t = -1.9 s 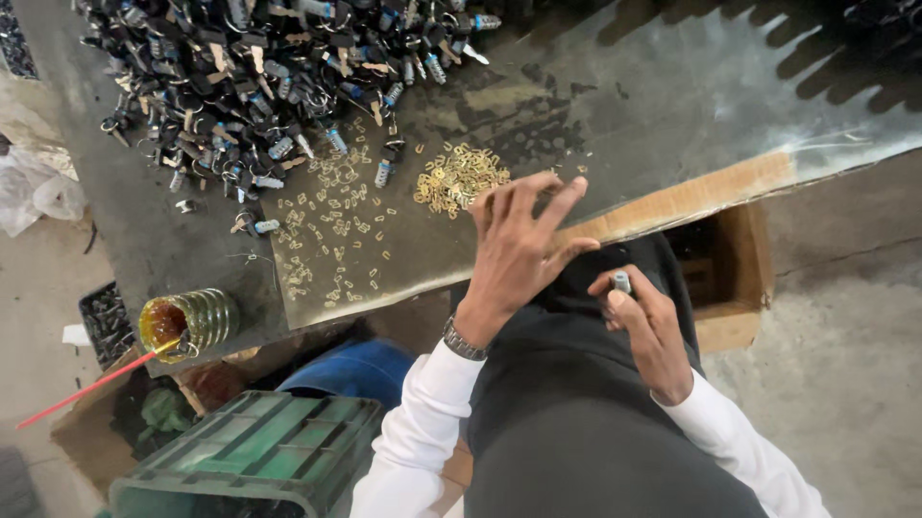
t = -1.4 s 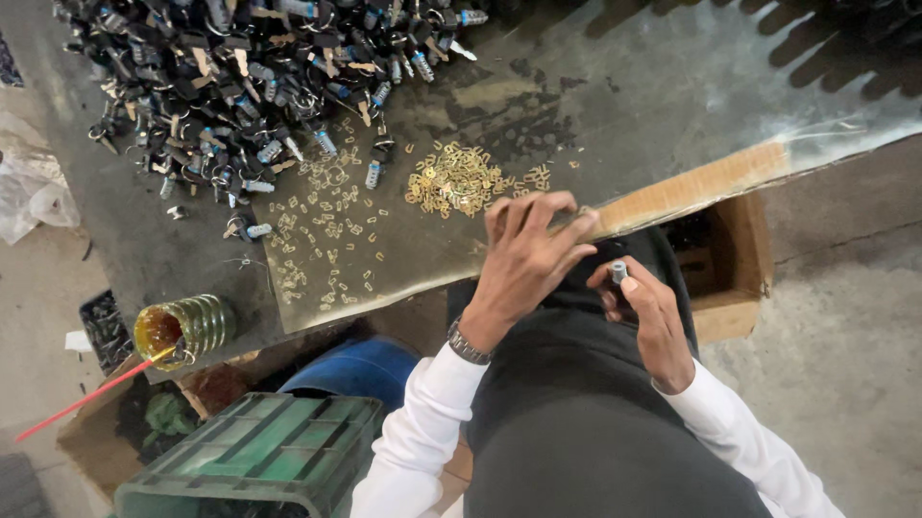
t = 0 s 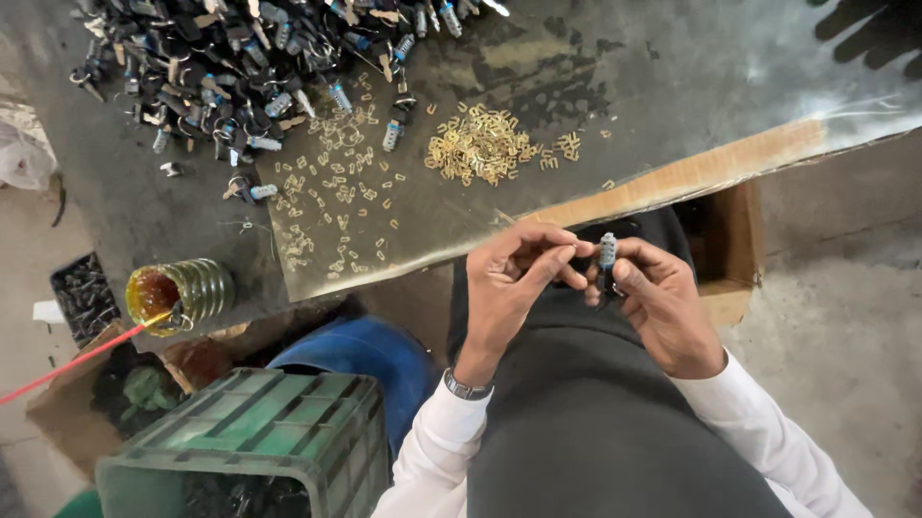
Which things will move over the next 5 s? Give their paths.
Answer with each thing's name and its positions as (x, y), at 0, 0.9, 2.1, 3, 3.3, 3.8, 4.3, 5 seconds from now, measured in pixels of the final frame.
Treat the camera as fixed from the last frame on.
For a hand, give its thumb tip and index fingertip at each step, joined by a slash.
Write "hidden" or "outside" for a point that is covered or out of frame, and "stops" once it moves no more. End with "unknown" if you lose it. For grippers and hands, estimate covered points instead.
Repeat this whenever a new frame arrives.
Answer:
silver lock cylinder with black keys: (606, 262) (605, 279) (520, 271) (515, 232) (532, 219) (600, 251) (614, 263) (719, 261)
black tubular lock housing: hidden hidden hidden outside (723, 129) (666, 247) (662, 256) (753, 265)
left hand: (564, 252)/(568, 239) (591, 275)/(591, 257) (521, 275)/(525, 265) (516, 240)/(529, 220) (518, 230)/(544, 200) (582, 266)/(573, 249) (595, 270)/(592, 262) (640, 286)/(639, 250)
right hand: (621, 263)/(597, 254) (616, 287)/(605, 280) outside outside (768, 122)/(722, 100) (700, 215)/(693, 223) (671, 222)/(671, 233) (776, 236)/(773, 235)

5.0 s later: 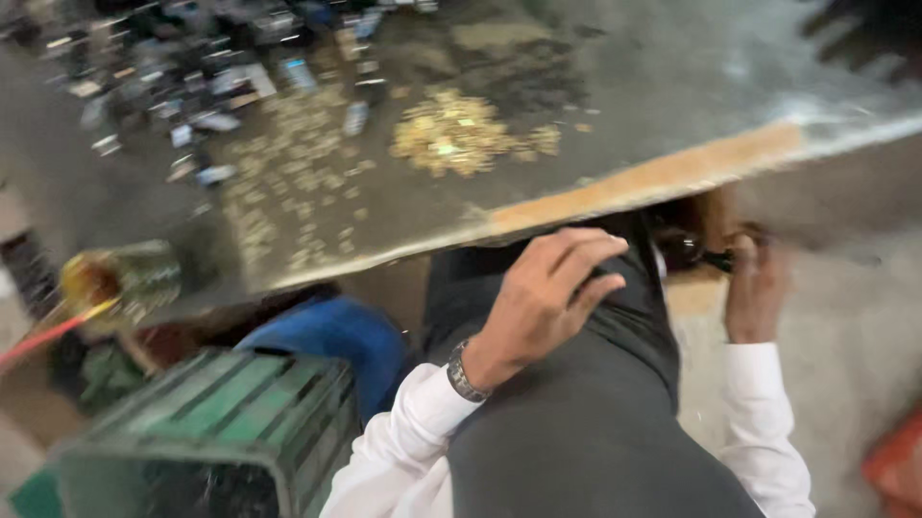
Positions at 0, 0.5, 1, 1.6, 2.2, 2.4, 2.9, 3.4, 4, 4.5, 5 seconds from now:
silver lock cylinder with black keys: (357, 111) (350, 110) (547, 252) (589, 243) (579, 253) (576, 253) (576, 256) (577, 255) (550, 263) (540, 271) (557, 230)
small brass clip: hidden hidden hidden hidden hidden (538, 241) (561, 247) (567, 247) hidden hidden hidden
left hand: (612, 284)/(613, 248) (353, 122)/(333, 110) (508, 229)/(489, 210) (502, 238)/(494, 223) (522, 240)/(529, 230) (527, 240)/(532, 231) (546, 247)/(541, 235) (556, 252)/(553, 240) (543, 269)/(544, 255) (537, 276)/(541, 265) (536, 235)/(570, 209)
right hand: (748, 232)/(744, 231) (624, 236)/(622, 227) (539, 255)/(530, 258) (591, 251)/(570, 239) (588, 258)/(571, 255) (585, 259)/(567, 254) (582, 262)/(568, 261) (580, 265)/(570, 262) (890, 96)/(905, 96) (899, 10)/outside (737, 216)/(756, 164)

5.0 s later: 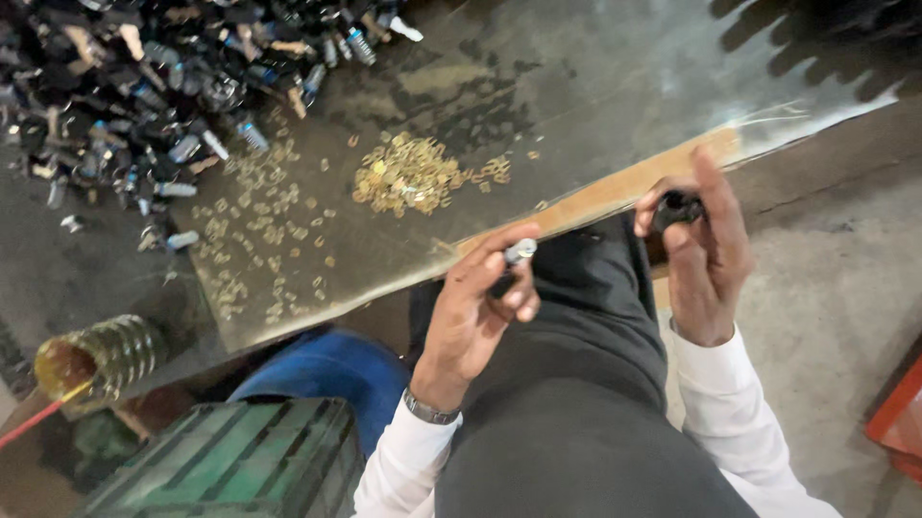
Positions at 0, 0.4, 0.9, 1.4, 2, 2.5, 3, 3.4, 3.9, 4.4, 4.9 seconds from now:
silver lock cylinder with black keys: (514, 256) (538, 284) (561, 294) (631, 273) hidden hidden hidden hidden hidden hidden hidden
silver lock cylinder with black keys: hidden hidden hidden hidden hidden (395, 253) (541, 261) (566, 306) (541, 311) (548, 318) (553, 319)
black tubular lock housing: (677, 210) (610, 277) (600, 286) (663, 269) hidden hidden hidden hidden hidden hidden hidden
left hand: (497, 262)/(528, 232) (523, 295)/(514, 282) (544, 295)/(539, 291) (583, 312)/(581, 272) (286, 80)/(272, 71) (395, 266)/(385, 255) (446, 233)/(442, 221) (509, 262)/(479, 206) (489, 299)/(487, 291) (524, 311)/(514, 307) (511, 320)/(512, 308)
right hand: (678, 225)/(689, 175) (640, 258)/(631, 256) (610, 254)/(610, 264) (687, 234)/(673, 252) (655, 234)/(641, 211) (494, 257)/(439, 274) (563, 296)/(546, 296) (590, 333)/(568, 325) (565, 341)/(546, 333) (549, 326)/(562, 320) (562, 315)/(550, 308)

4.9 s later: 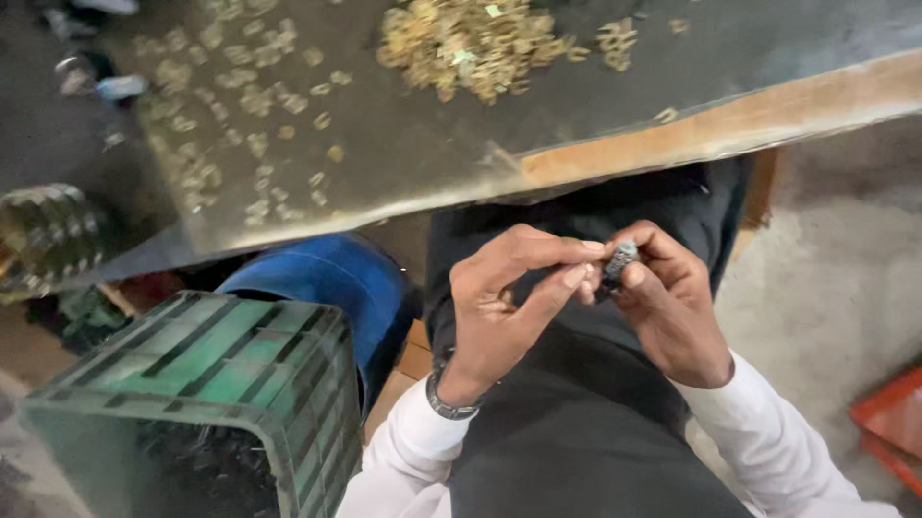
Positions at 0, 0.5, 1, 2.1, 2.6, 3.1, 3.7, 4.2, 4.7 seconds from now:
silver lock cylinder with black keys: (617, 268) (615, 270) (605, 270) (532, 231) (561, 239) (562, 231) (602, 270) (609, 265) (632, 268)
black tubular lock housing: hidden hidden hidden hidden hidden hidden (709, 270) (674, 272) (668, 251)
small brass clip: hidden (576, 261) (600, 255) hidden hidden hidden hidden hidden hidden
left hand: (576, 266)/(580, 251) (563, 262)/(564, 247) (586, 260)/(582, 245) (518, 218)/(546, 221) (556, 241)/(568, 233) (556, 233)/(583, 209) (591, 278)/(594, 256) (600, 278)/(597, 259) (614, 285)/(628, 278)
right hand: (633, 266)/(614, 254) (643, 266)/(614, 251) (625, 266)/(614, 259) (893, 223)/(874, 162) unknown

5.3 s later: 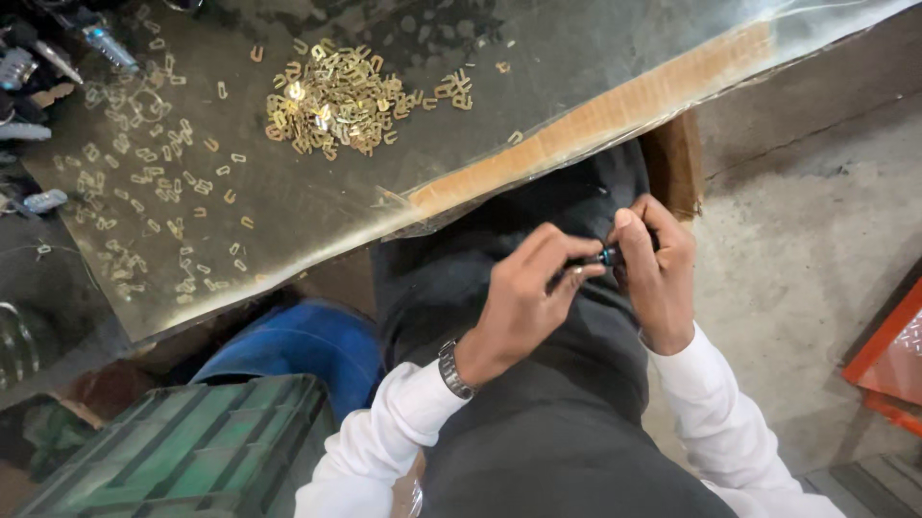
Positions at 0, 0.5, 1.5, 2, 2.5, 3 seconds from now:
silver lock cylinder with black keys: (601, 258) (573, 251) (341, 183) (305, 183) stops
black tubular lock housing: (624, 255) (611, 236) (507, 193) (517, 210) (532, 203) (533, 220)
small silver metal insert: hidden hidden hidden (358, 221) (450, 231) (507, 237)
left hand: (594, 268)/(591, 249) (560, 266)/(559, 239) (379, 171)/(342, 138) (351, 216)/(367, 188) (452, 250)/(444, 218) (511, 245)/(500, 213)
right hand: (625, 213)/(623, 243) (596, 200)/(601, 228) (501, 145)/(504, 178) (533, 167)/(518, 188) (563, 178)/(529, 183) (557, 200)/(532, 195)

